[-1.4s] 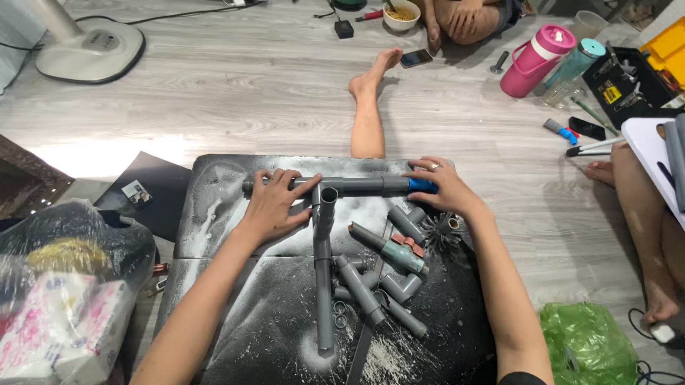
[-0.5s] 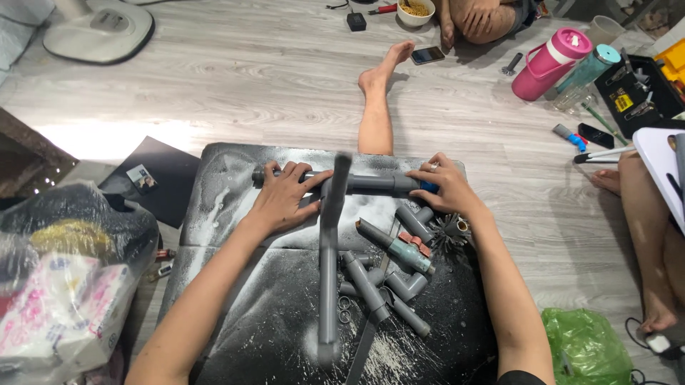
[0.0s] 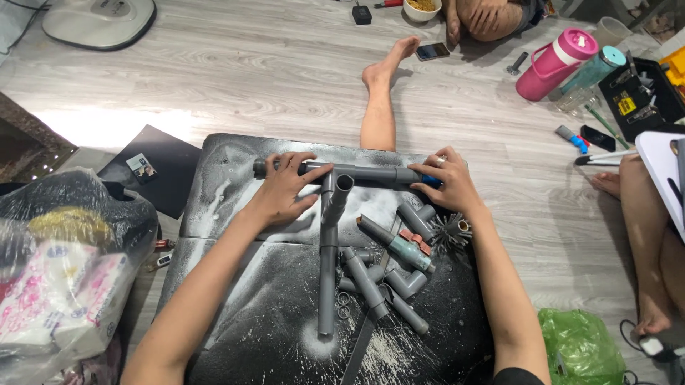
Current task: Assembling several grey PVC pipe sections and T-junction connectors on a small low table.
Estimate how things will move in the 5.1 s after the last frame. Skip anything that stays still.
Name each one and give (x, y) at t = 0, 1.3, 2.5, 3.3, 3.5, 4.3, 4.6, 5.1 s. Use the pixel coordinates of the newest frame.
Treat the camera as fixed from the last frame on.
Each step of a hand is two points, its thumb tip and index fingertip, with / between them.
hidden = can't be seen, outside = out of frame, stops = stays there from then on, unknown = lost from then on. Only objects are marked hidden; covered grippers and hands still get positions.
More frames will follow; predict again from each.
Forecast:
blue tap with red handle: (430, 180) (430, 180) (430, 180) (434, 178) (464, 178) (398, 270) (395, 272) (400, 278)
short grey PVC adapter: (407, 176) (407, 176) (407, 176) (413, 172) (440, 170) (351, 268) (352, 274) (357, 282)
grey PVC pipe with wide reducer end: (338, 200) (342, 196) (389, 252) (372, 242) stops
grey PVC T-junction with short pipe stub: (329, 232) (329, 232) (329, 232) (327, 211) (325, 211) (331, 209) stops
left hand: (314, 199)/(331, 164) (341, 218)/(352, 202) (361, 240)/(384, 223) (334, 223)/(338, 182) (333, 223)/(336, 182) (345, 282)/(348, 267) (350, 289)/(356, 261) (355, 299)/(358, 271)
right hand: (413, 188)/(410, 167) (413, 188)/(411, 168) (412, 188)/(411, 167) (417, 184)/(417, 164) (443, 182)/(447, 164) (386, 283)/(420, 234) (393, 284)/(385, 265) (398, 291)/(391, 268)

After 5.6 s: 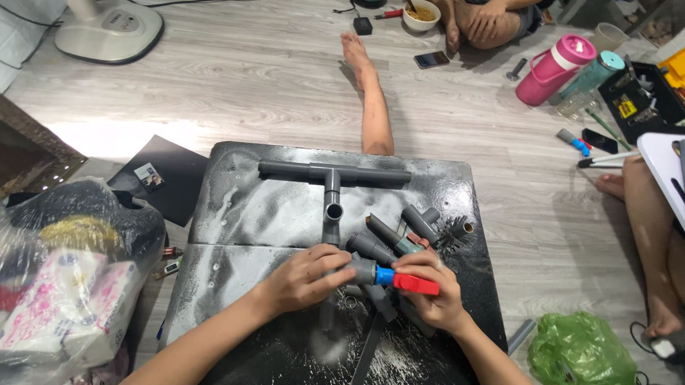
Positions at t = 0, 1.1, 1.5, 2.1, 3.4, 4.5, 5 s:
blue tap with red handle: (405, 280) (392, 283) (400, 274) (398, 269) (417, 256) (411, 262) (407, 262)
short grey PVC adapter: (361, 272) (347, 268) (356, 261) (352, 260) (373, 323) (373, 314) (372, 311)
left hand: (344, 279)/(352, 270) (341, 271)/(335, 258) (344, 274)/(348, 252) (348, 275)/(344, 246) (363, 339)/(372, 317) (361, 328)/(361, 313) (355, 328)/(366, 311)
right hand: (399, 287)/(399, 270) (385, 299)/(385, 288) (392, 282)/(396, 269) (396, 275)/(397, 263) (417, 261)/(423, 249) (404, 273)/(415, 253) (402, 271)/(410, 253)

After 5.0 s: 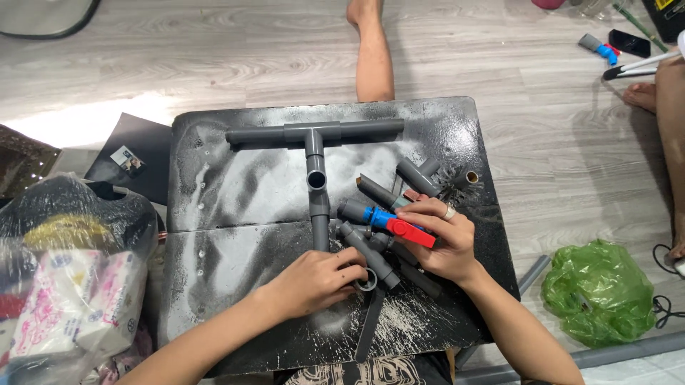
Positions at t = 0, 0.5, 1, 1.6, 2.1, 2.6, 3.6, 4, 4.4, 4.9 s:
blue tap with red handle: (397, 225) (398, 224) (398, 227) (397, 225) (375, 257) (368, 265) (368, 235) (366, 241) (366, 244) (403, 215)
left hand: (351, 296)/(360, 278) (352, 304)/(361, 279) (357, 308)/(371, 266) (362, 322)/(372, 268) (351, 260)/(340, 232) (339, 265)/(342, 244) (344, 251)/(336, 234) (339, 248)/(333, 236) (337, 246)/(335, 236) (313, 217)/(316, 210)
right hand: (394, 234)/(400, 215) (393, 235)/(398, 214) (394, 236)/(400, 215) (395, 235)/(400, 213) (387, 259)/(391, 242) (391, 257)/(386, 238) (403, 236)/(408, 219) (397, 242)/(402, 222) (386, 252)/(390, 230) (416, 229)/(418, 217)

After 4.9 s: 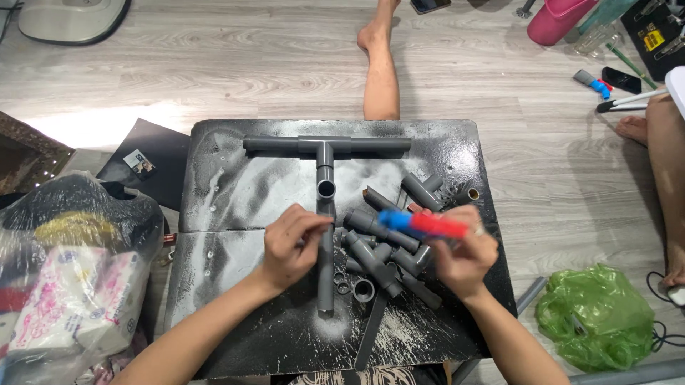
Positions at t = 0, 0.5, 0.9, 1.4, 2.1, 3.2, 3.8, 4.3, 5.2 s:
blue tap with red handle: (417, 224) (498, 156) (461, 176) stops
plain grey PVC pipe: (380, 144) (380, 144) (380, 144) (376, 145) (440, 181) (405, 218) (449, 209) (397, 224) hidden
grey PVC pipe with threaded tip: (271, 144) (271, 144) (271, 144) (265, 145) (286, 133) (292, 172) (232, 148) (260, 147) (354, 187)
grey PVC T-junction: (324, 145) (324, 145) (324, 145) (320, 147) (359, 158) (361, 202) (308, 153) (321, 160) (397, 261)
grey PVC T-junction with short pipe stub: (325, 195) (323, 195) (322, 197) (319, 198) (335, 241) (341, 285) (316, 229) (322, 219) (322, 322)
long grey PVC pipe: (325, 268) (325, 268) (325, 268) (319, 274) (304, 317) (292, 353) (305, 300) (308, 291) (233, 364)
left hand: (323, 224)/(327, 217) (326, 220)/(317, 184) (328, 228)/(338, 187) (329, 229)/(337, 202) (326, 274)/(351, 254) (349, 305)/(360, 263) (329, 240)/(314, 194) (329, 229)/(320, 181) (340, 361)/(343, 339)
right hand: (422, 241)/(425, 228) (507, 171)/(510, 162) (480, 180)/(480, 175) (482, 177)/(477, 179) (492, 212)/(501, 178) (425, 232)/(416, 206) (444, 218)/(450, 201) (400, 233)/(410, 219) (450, 243)/(426, 211)

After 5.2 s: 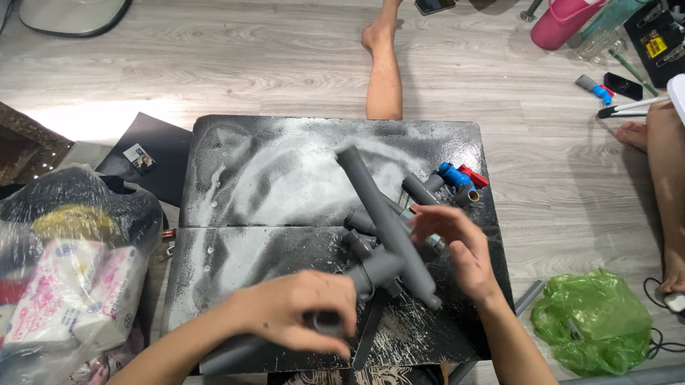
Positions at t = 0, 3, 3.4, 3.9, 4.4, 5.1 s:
grey PVC pipe with threaded tip: (361, 182) (437, 299) (496, 217) (424, 202) (416, 202) (418, 204)
grey PVC T-junction: (402, 257) (446, 373) (410, 271) (317, 154) (325, 159) (392, 248)
grey PVC T-junction with short pipe stub: (324, 317) hidden (334, 339) (302, 209) (308, 213) (326, 312)
long grey PVC pipe: (241, 354) hidden (250, 372) (283, 288) (278, 290) (240, 349)
left hand: (342, 356)/(345, 334) outside (351, 358)/(368, 342) (312, 221)/(321, 196) (312, 224)/(326, 204) (331, 328)/(357, 321)
right hand: (454, 241)/(430, 209) (443, 318)/(458, 325) (494, 206)/(483, 204) (425, 213)/(429, 202) (417, 217)/(419, 208) (412, 258)/(402, 207)

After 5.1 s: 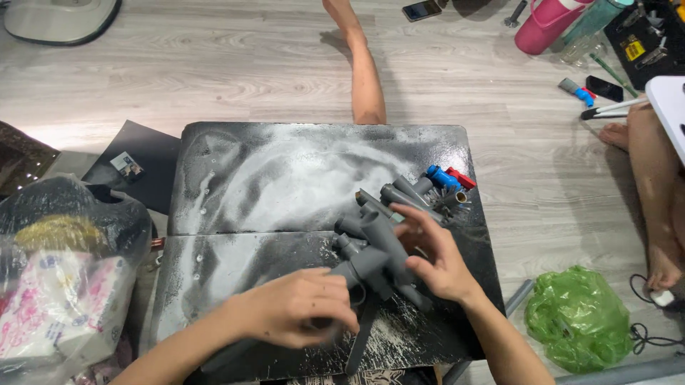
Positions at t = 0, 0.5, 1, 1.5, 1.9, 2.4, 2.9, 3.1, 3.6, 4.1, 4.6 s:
grey PVC T-junction: (383, 250) (399, 272) (431, 263) (459, 222) (455, 214) (459, 192) (371, 156) (354, 166) stops
grey PVC T-junction with short pipe stub: (319, 315) (325, 328) (298, 300) (283, 217) (291, 212) (300, 204) (301, 208) (293, 210) (225, 206) (271, 212) (267, 206)
long grey PVC pipe: (233, 355) (233, 354) (233, 354) (256, 302) (280, 292) (295, 284) (294, 286) (292, 289) (301, 249) (335, 256) (380, 267)
left hand: (324, 332)/(350, 323) (336, 352)/(340, 353) (317, 325)/(306, 316) (296, 227)/(299, 214) (297, 224)/(306, 210) (305, 231)/(317, 187) (306, 233)/(319, 193) (298, 225)/(309, 196) (244, 199)/(217, 174) (287, 211)/(270, 188) (295, 211)/(282, 180)
right hand: (403, 260)/(393, 210) (401, 291)/(388, 245) (436, 284)/(428, 252) (470, 233)/(483, 190) (466, 221)/(482, 185) (439, 213)/(481, 154) (382, 174)/(386, 148) (367, 179)/(372, 154) (314, 284)/(300, 244) (356, 282)/(348, 245) (407, 296)/(398, 256)

